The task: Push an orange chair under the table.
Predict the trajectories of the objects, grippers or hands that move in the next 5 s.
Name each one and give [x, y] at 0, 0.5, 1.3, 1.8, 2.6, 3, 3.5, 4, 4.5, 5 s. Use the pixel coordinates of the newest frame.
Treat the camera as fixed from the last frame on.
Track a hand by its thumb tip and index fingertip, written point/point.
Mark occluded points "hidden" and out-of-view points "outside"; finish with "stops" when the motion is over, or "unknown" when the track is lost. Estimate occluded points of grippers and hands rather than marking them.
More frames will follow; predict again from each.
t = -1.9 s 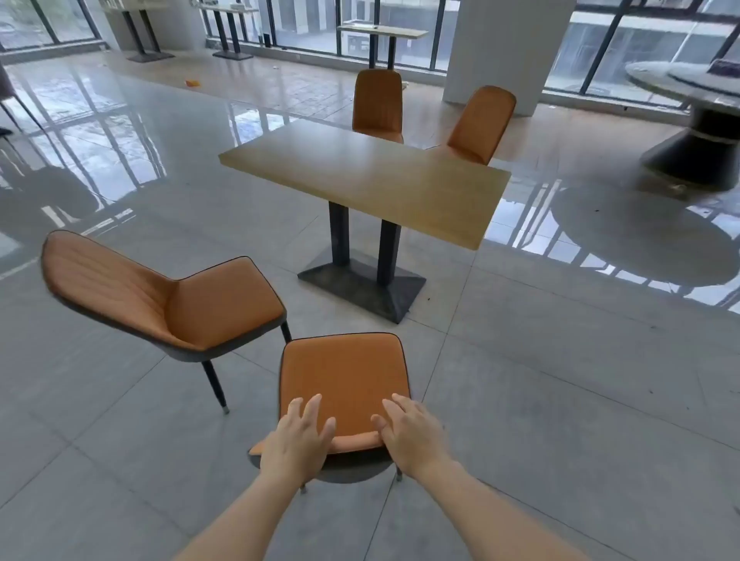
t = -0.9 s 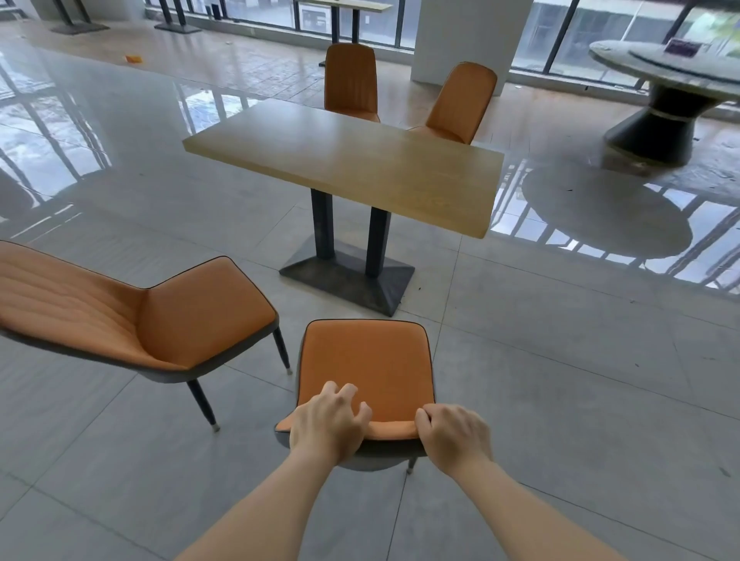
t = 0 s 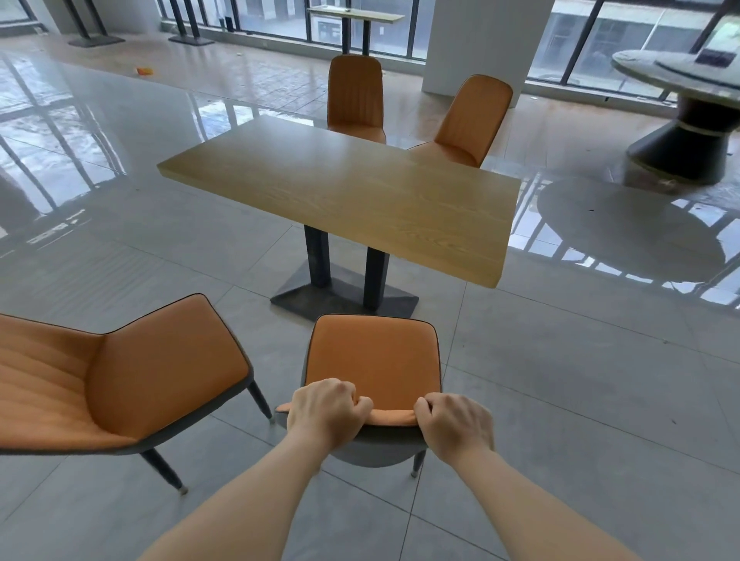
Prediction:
orange padded chair: [375, 384] [380, 363] [384, 353] [383, 349] [381, 353] [377, 359] stops
orange padded chair: [110, 379] [110, 379] [110, 379] [110, 379] [110, 379] [110, 379] [110, 379] [110, 379] [110, 379] [120, 369]
left hand: [361, 394]/[342, 417] [384, 368]/[363, 386] [388, 357]/[375, 372] [393, 347]/[378, 362] [360, 350]/[349, 340] [149, 405]/[140, 374] outside outside outside outside
right hand: [428, 399]/[435, 424] [436, 363]/[446, 389] [444, 346]/[453, 368] [447, 335]/[455, 358] [414, 338]/[419, 330] [238, 352]/[242, 327] outside/[0, 363] outside outside outside

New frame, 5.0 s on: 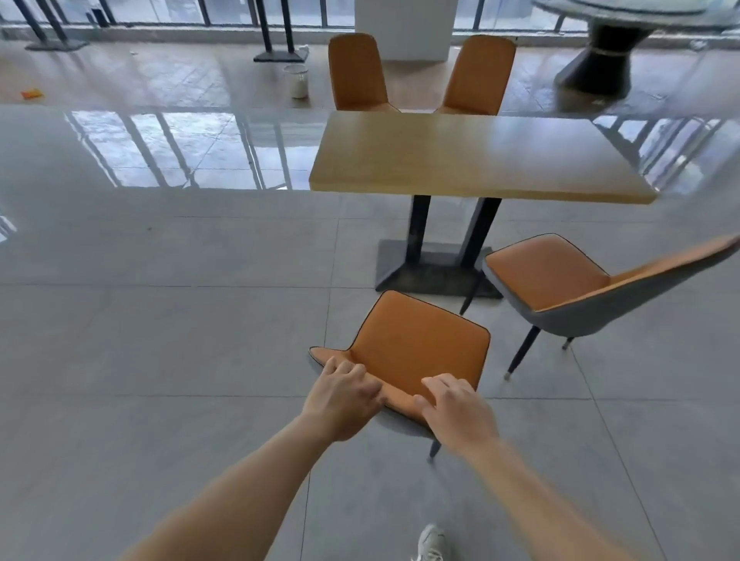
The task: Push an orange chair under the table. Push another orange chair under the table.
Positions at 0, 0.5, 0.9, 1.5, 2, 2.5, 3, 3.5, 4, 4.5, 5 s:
orange padded chair: [399, 368] [404, 372] [405, 364] [411, 326] [412, 300] [412, 280] [411, 271] [414, 268] [415, 264] [402, 260] [402, 260]
left hand: [381, 395]/[369, 392] [375, 374]/[365, 381] [383, 366]/[369, 379] [402, 316]/[382, 328] [399, 283]/[382, 296] [400, 260]/[385, 272] [405, 250]/[390, 261] [406, 253]/[395, 262] [407, 247]/[395, 259] [364, 225]/[358, 230] [263, 191]/[263, 183]
right hand: [417, 394]/[423, 380] [417, 396]/[416, 416] [426, 384]/[430, 404] [441, 324]/[442, 341] [440, 290]/[444, 308] [441, 266]/[444, 283] [444, 256]/[448, 272] [445, 256]/[447, 271] [443, 257]/[448, 273] [409, 236]/[416, 234] [310, 189]/[321, 184]

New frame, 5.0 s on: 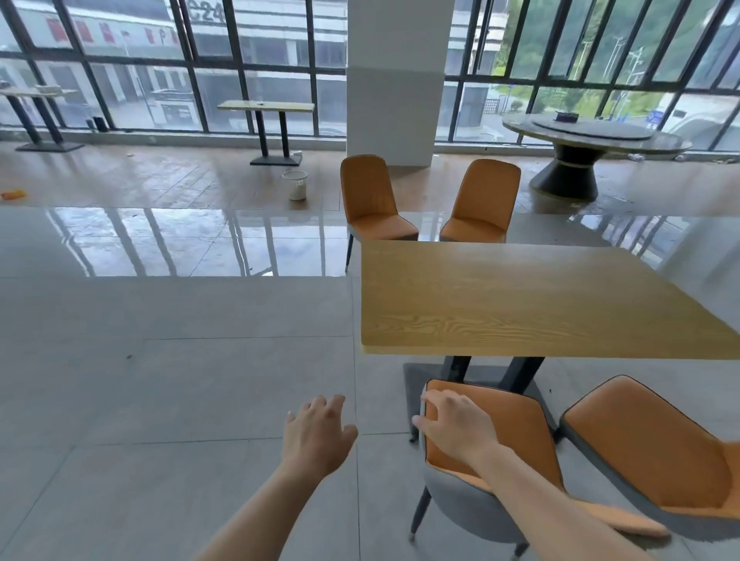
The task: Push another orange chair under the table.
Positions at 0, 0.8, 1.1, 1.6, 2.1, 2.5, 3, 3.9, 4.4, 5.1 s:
left hand: [348, 420]/[340, 397] [233, 291]/[227, 281] [212, 264]/[208, 258] [200, 222]/[200, 218] [225, 190]/[225, 187] [241, 172]/[242, 171] [265, 156]/[268, 155] [324, 141]/[330, 141] [347, 139]/[354, 139] [371, 149]/[375, 152]
right hand: [417, 413]/[422, 395] [278, 285]/[284, 276] [255, 264]/[263, 259] [233, 223]/[243, 221] [252, 191]/[260, 191] [263, 176]/[270, 177] [280, 160]/[287, 162] [329, 143]/[335, 146] [349, 143]/[353, 146] [362, 154]/[359, 159]

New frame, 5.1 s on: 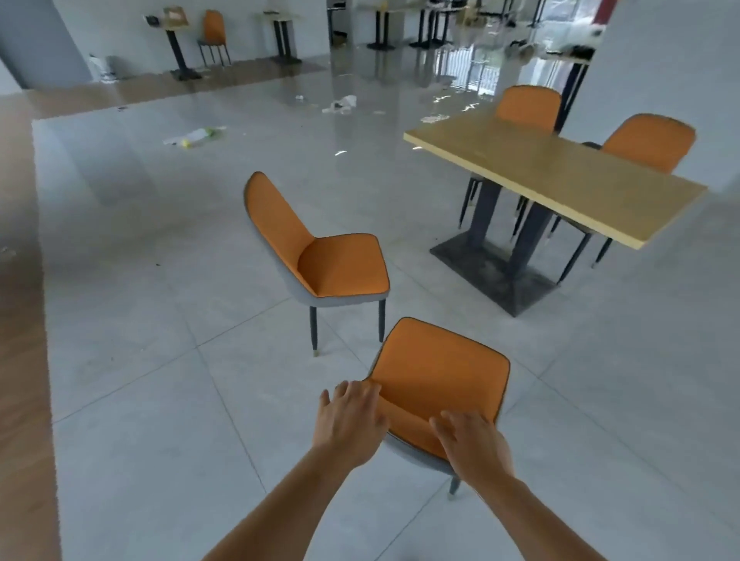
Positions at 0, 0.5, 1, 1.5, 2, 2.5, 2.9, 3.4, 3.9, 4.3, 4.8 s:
orange padded chair: [422, 391] [427, 401] [434, 402] [459, 353] [482, 321] [501, 299] [511, 286] [518, 279] stops
left hand: [380, 407]/[374, 392] [391, 409]/[379, 414] [410, 388]/[397, 396] [456, 329]/[440, 341] [486, 286]/[472, 299] [518, 256]/[502, 269] [530, 246]/[514, 256] [538, 234]/[523, 248] [539, 234]/[525, 247] [530, 229]/[525, 235] [495, 224]/[490, 214]
right hand: [434, 416]/[441, 434] [439, 421]/[452, 456] [454, 413]/[453, 434] [500, 345]/[503, 372] [528, 306]/[529, 326] [555, 274]/[556, 293] [574, 258]/[575, 274] [581, 246]/[583, 258] [579, 247]/[578, 253] [577, 238]/[577, 244] [547, 227]/[547, 226]

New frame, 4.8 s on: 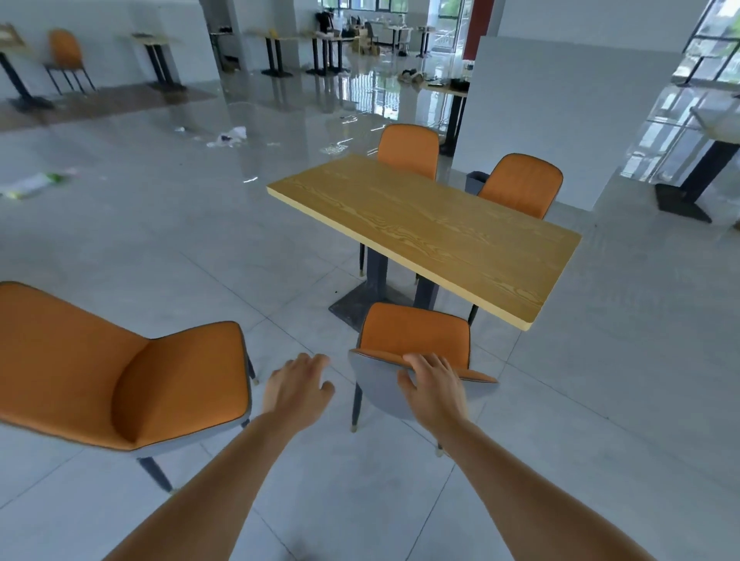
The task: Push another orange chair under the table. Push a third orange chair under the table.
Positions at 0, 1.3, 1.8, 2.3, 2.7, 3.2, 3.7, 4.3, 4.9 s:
orange padded chair: [133, 387] [133, 387] [133, 387] [133, 387] [133, 387] [161, 378] [175, 387] [183, 389] [222, 368]
left hand: [328, 375]/[325, 351] outside outside outside outside outside outside [7, 301]/[14, 312] [68, 294]/[66, 307]
right hand: [402, 369]/[404, 362] outside/[8, 430] outside/[25, 350] outside/[18, 337] outside outside outside outside [72, 316]/[71, 341]

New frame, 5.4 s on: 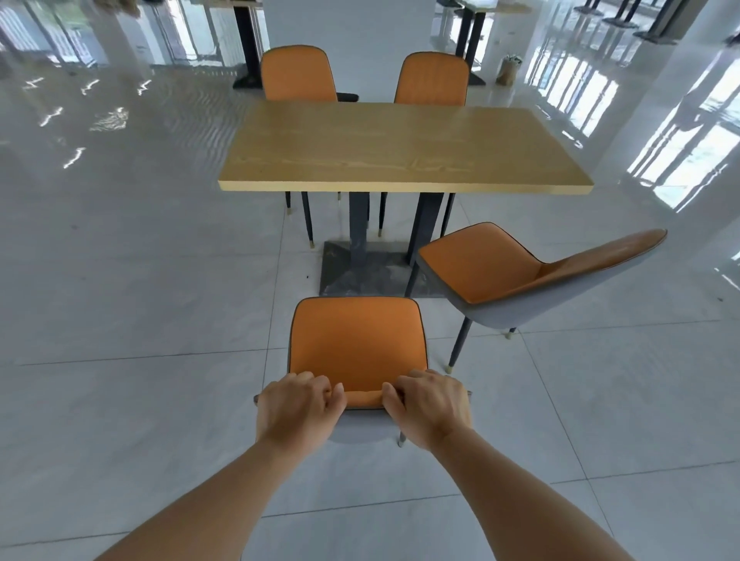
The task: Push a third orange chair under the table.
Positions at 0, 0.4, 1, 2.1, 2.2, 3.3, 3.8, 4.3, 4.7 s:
orange padded chair: [358, 368] [356, 336] [351, 294] [354, 277] [353, 277] [346, 278] [336, 291] [318, 307] [319, 311]
left hand: [336, 379]/[319, 407] [346, 330]/[332, 360] [364, 271]/[352, 297] [366, 245]/[358, 270] [365, 248]/[359, 271] [380, 265]/[362, 260] [329, 284]/[325, 281] [272, 301]/[273, 295] [281, 302]/[276, 301]
right hand: [388, 381]/[410, 408] [393, 325]/[414, 347] [402, 261]/[415, 279] [400, 235]/[417, 252] [400, 236]/[417, 252] [394, 248]/[392, 246] [349, 273]/[369, 275] [287, 298]/[320, 303] [325, 292]/[340, 316]

